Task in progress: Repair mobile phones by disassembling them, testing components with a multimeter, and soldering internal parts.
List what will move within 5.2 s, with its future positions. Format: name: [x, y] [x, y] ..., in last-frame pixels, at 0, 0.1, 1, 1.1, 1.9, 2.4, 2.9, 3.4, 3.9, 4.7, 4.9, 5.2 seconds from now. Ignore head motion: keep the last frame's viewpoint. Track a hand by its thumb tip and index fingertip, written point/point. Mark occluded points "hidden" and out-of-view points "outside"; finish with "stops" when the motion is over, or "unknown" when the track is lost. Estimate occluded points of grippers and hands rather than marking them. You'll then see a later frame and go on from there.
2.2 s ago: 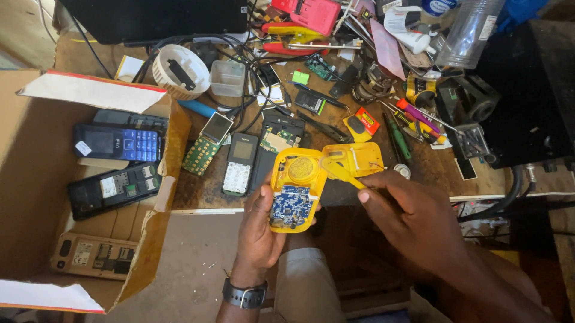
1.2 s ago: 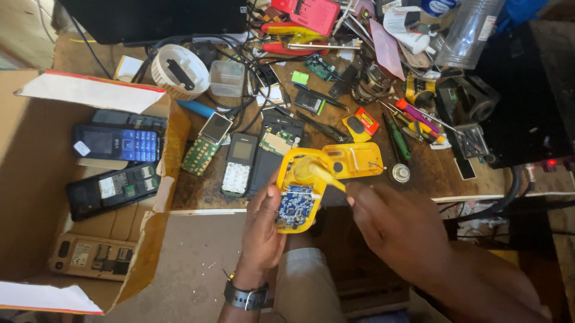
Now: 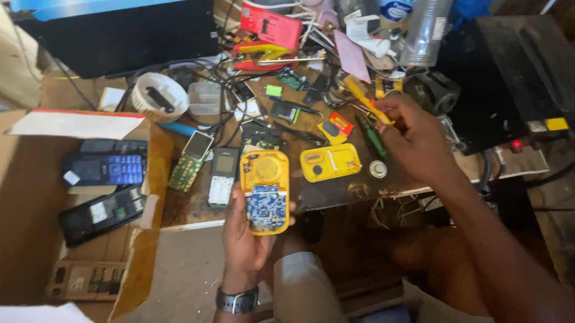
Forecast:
yellow casing with blue circuit board: [265, 192] [265, 190] [267, 188] [269, 188] [268, 212] [287, 185] [282, 188] [290, 189] [286, 191] [271, 196] [273, 198] [285, 194]
yellow toothbrush: [373, 108] [368, 115] [348, 114] stops
left hand: [238, 193]/[258, 174] [238, 193]/[258, 175] [235, 193]/[257, 172] [237, 194]/[260, 171] [235, 202]/[296, 181] [285, 207]/[285, 181] [282, 204]/[285, 186] [288, 202]/[293, 191] [282, 203]/[285, 190] [273, 206]/[266, 179] [279, 206]/[270, 181] [290, 208]/[278, 179]
right hand: [381, 128]/[372, 109] [377, 132]/[361, 114] [286, 203]/[286, 186] [285, 211]/[284, 188] [293, 217]/[287, 197] [297, 201]/[300, 182] [295, 206]/[297, 188] [296, 201]/[307, 152] [325, 170]/[324, 131] [380, 175]/[380, 167] [387, 165]/[384, 169] [382, 178]/[378, 155]

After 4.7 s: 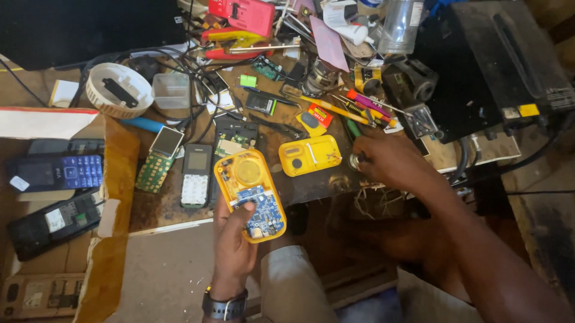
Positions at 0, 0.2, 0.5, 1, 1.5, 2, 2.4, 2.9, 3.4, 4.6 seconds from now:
yellow casing with blue circuit board: [250, 195] [252, 196] [265, 192] [293, 183] [303, 150] [304, 144] stops
small round metal speaker: [357, 161] [359, 159] [358, 160] [361, 163] [406, 147] [424, 152] [382, 177] [381, 211] [387, 219] [376, 228]
left hand: [251, 205]/[244, 177] [259, 205]/[249, 178] [270, 205]/[257, 175] [294, 192]/[287, 173] [303, 162]/[274, 141] [307, 182]/[283, 152] [374, 213]/[340, 153] [381, 234]/[364, 179] [392, 244]/[372, 185] [371, 246]/[355, 197]
right hand: [361, 167]/[361, 159] [368, 157]/[365, 162] [363, 171]/[359, 148] [361, 172]/[358, 147] [417, 154]/[387, 138] [438, 153]/[384, 139] [387, 175]/[354, 164] [396, 208]/[347, 192] [398, 222]/[360, 194] [387, 208]/[384, 221]

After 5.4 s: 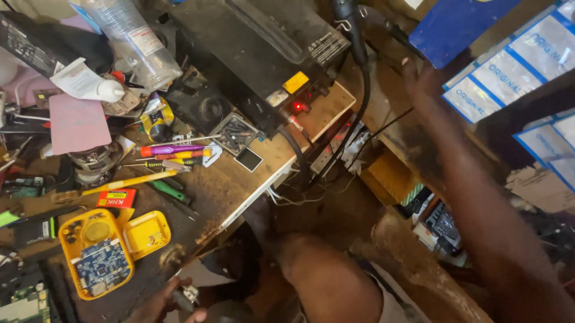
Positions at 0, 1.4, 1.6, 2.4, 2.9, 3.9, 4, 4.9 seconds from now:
small round metal speaker: [187, 297] hidden hidden outside [241, 314] [235, 318] outside outside
right hand: [407, 60]/[437, 42] [434, 140]/[441, 141] [418, 136]/[418, 136] [217, 241]/[206, 231] [210, 231]/[207, 230] [208, 228]/[209, 234] [208, 230]/[208, 233] [201, 236]/[204, 238]

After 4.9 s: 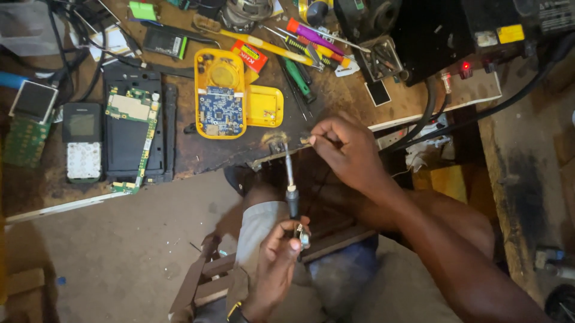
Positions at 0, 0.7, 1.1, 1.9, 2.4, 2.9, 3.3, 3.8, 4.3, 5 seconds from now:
small round metal speaker: [302, 237] [284, 232] [273, 227] [278, 224] [282, 226] [283, 226] [270, 225] [274, 227] [289, 225] [301, 224]
black-handled soldering iron: [293, 201] [281, 199] [278, 196] [279, 194] [280, 194] [281, 194] [280, 196] [281, 196] stops
small thin metal blade: [306, 140] [280, 147] [284, 142] [278, 139] [278, 142] [278, 139] [279, 144] stops
left hand: [295, 240]/[302, 224] [275, 231]/[286, 222] [262, 226]/[281, 220] [265, 223]/[286, 221] [270, 224]/[285, 216] [270, 225]/[286, 218] [252, 221]/[281, 221] [258, 220]/[284, 220] [277, 221]/[285, 223] [293, 217]/[301, 220]
right hand: [313, 138]/[314, 141] [282, 146]/[280, 143] [284, 137]/[283, 135] [284, 134]/[282, 137] [283, 137]/[284, 139] [284, 136]/[284, 138] [281, 135]/[283, 138] [281, 138]/[282, 140] [282, 136]/[282, 137] [285, 138]/[284, 142]

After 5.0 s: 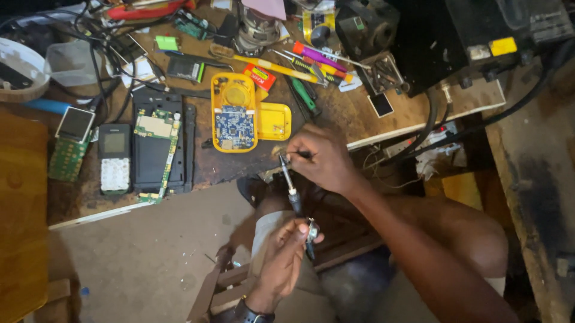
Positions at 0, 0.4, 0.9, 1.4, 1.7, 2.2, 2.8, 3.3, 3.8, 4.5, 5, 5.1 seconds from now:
small round metal speaker: [312, 231] [311, 228] [312, 226] [309, 229] [308, 228] [284, 231] [276, 229] [271, 227] [270, 227] [273, 225] [279, 226] [279, 230]
left hand: [303, 225]/[311, 228] [318, 229]/[315, 234] [318, 229]/[316, 232] [312, 230]/[313, 232] [303, 229]/[308, 227] [267, 229]/[296, 226] [260, 226]/[290, 229] [257, 224]/[287, 229] [256, 224]/[287, 229] [259, 224]/[290, 228] stops

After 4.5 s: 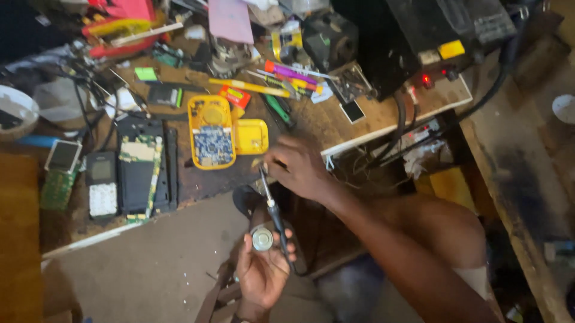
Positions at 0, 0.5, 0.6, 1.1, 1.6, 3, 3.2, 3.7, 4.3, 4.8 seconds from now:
small round metal speaker: [261, 238] [267, 238] [266, 243] [266, 249] [265, 260] [246, 274] [246, 274] [252, 268] [234, 257] [212, 250]
black-handled soldering iron: [274, 214] [275, 214] [275, 217] [273, 219] [276, 223] [251, 226] [244, 223] [343, 172] [379, 109] [263, 198]
left hand: [248, 238]/[278, 239] [252, 239]/[279, 237] [251, 239]/[279, 237] [249, 243]/[278, 243] [247, 259]/[281, 255] [224, 281]/[264, 260] [225, 286]/[261, 254] [231, 284]/[270, 243] [214, 262]/[241, 242] [187, 253]/[223, 244]
right hand: [270, 162]/[270, 166] [267, 165]/[267, 170] [267, 163]/[266, 168] [275, 160]/[271, 164] [513, 175]/[509, 161] [275, 280]/[285, 233] [282, 271]/[277, 230] [409, 198]/[388, 163] [453, 119]/[428, 99] [328, 228]/[297, 179]

